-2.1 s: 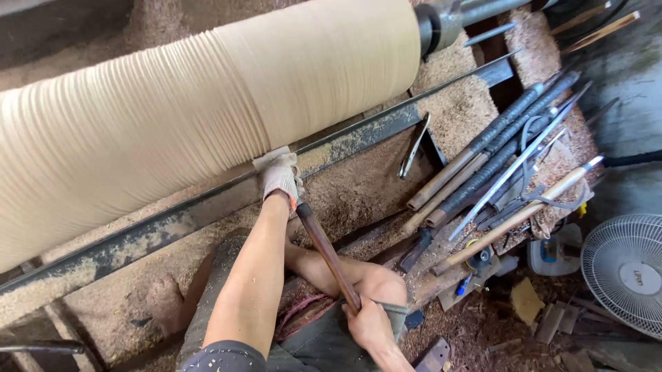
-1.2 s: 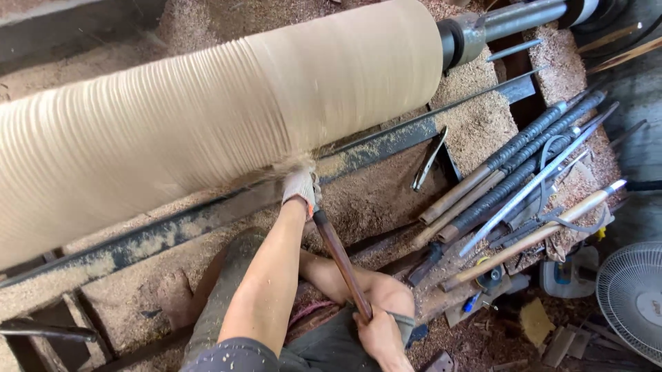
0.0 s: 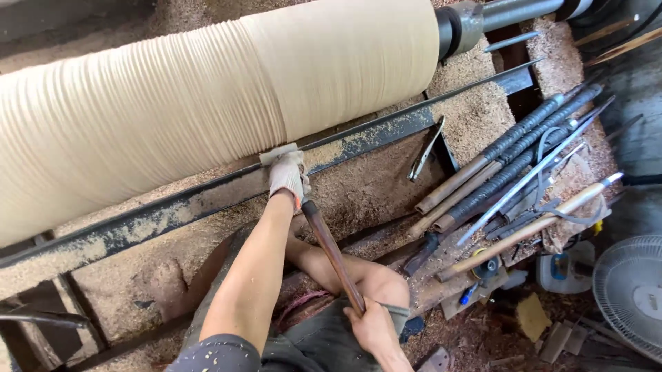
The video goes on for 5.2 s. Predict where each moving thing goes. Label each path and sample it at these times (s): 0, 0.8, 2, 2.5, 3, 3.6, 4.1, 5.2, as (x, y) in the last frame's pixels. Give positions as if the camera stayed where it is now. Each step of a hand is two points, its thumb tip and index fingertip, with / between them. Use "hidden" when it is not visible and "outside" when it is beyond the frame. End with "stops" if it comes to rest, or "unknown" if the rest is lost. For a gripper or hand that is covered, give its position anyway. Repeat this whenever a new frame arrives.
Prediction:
long wooden-handled turning chisel with wide flat blade: (320, 229) (315, 231) (293, 265) (319, 277) (349, 231) (330, 231) (327, 225) (325, 228)
left hand: (298, 152)/(302, 160) (293, 153)/(293, 165) (236, 219)/(241, 219) (286, 167)/(287, 192) (317, 141)/(315, 158) (306, 146)/(307, 157) (307, 143)/(307, 152) (298, 158)/(304, 166)

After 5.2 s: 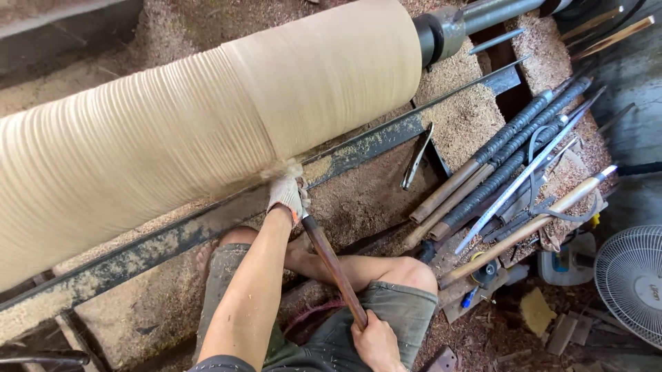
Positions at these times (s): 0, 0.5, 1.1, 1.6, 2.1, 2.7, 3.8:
left hand: (292, 173)/(298, 181) (302, 162)/(303, 171) (302, 165)/(306, 177) (307, 162)/(307, 176) (302, 170)/(309, 180) (304, 166)/(306, 177) (291, 170)/(298, 184)

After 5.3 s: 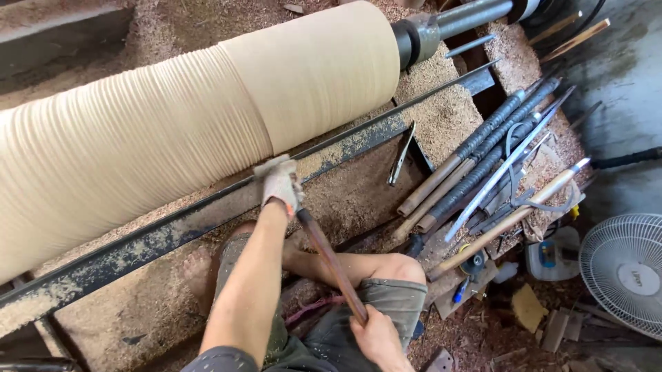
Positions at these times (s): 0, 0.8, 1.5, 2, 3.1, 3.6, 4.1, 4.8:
left hand: (292, 160)/(289, 162) (296, 165)/(304, 177) (296, 161)/(301, 173) (295, 161)/(299, 173) (293, 158)/(295, 168) (294, 157)/(295, 167) (297, 159)/(297, 168) (302, 165)/(307, 175)

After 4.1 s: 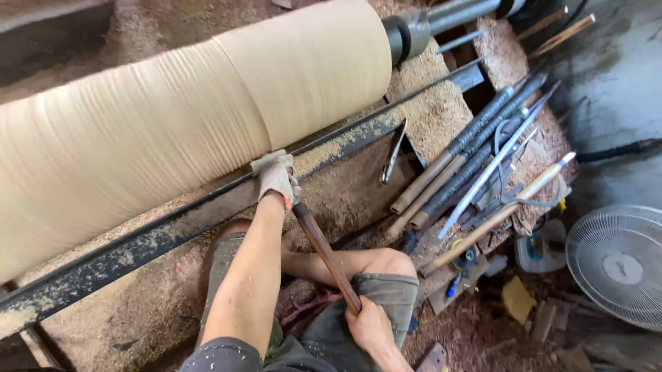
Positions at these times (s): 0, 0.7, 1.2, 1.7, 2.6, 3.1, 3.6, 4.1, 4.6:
long wooden-handled turning chisel with wide flat blade: (313, 234) (321, 229) (321, 229) (318, 227) (318, 227) (315, 232) (319, 234) (258, 276) (277, 300)
left hand: (289, 155)/(289, 165) (294, 161)/(299, 172) (296, 155)/(299, 166) (293, 153)/(296, 164) (292, 151)/(293, 161) (292, 153)/(291, 162) (293, 154)/(291, 167) (189, 197)/(200, 215) (170, 216)/(184, 237)
right hand: (351, 310)/(355, 307) (355, 301)/(358, 299) (354, 301)/(358, 298) (353, 303)/(357, 302) (354, 304)/(356, 302) (348, 308)/(350, 305) (351, 307)/(354, 303) (270, 325)/(260, 337) (352, 358)/(353, 340)

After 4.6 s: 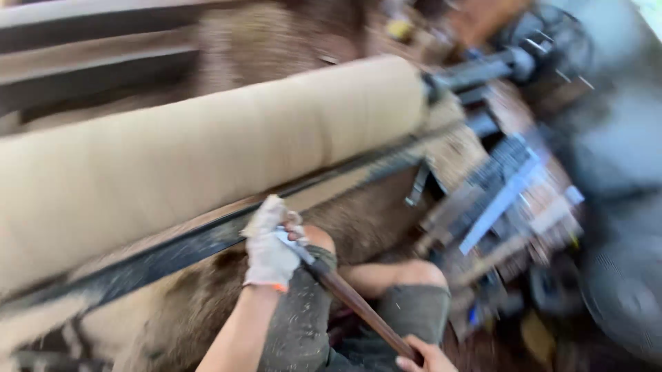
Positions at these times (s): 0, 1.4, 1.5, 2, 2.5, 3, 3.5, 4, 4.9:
long wooden-handled turning chisel with wide flat blade: (337, 286) (366, 250) (360, 249) (363, 242) (362, 242) (365, 238) (363, 252) (397, 245) (369, 243)
left hand: (273, 197)/(279, 216) (345, 177)/(347, 182) (341, 178)/(342, 186) (344, 171)/(345, 180) (344, 172)/(344, 180) (346, 176)/(343, 181) (353, 175)/(351, 183) (371, 160)/(375, 174) (348, 173)/(347, 183)
right hand: (395, 357)/(394, 343) (399, 332)/(404, 332) (395, 330)/(399, 329) (396, 326)/(399, 325) (394, 321)/(400, 322) (399, 316)/(405, 317) (385, 343)/(390, 343) (439, 359)/(447, 362) (402, 326)/(408, 324)

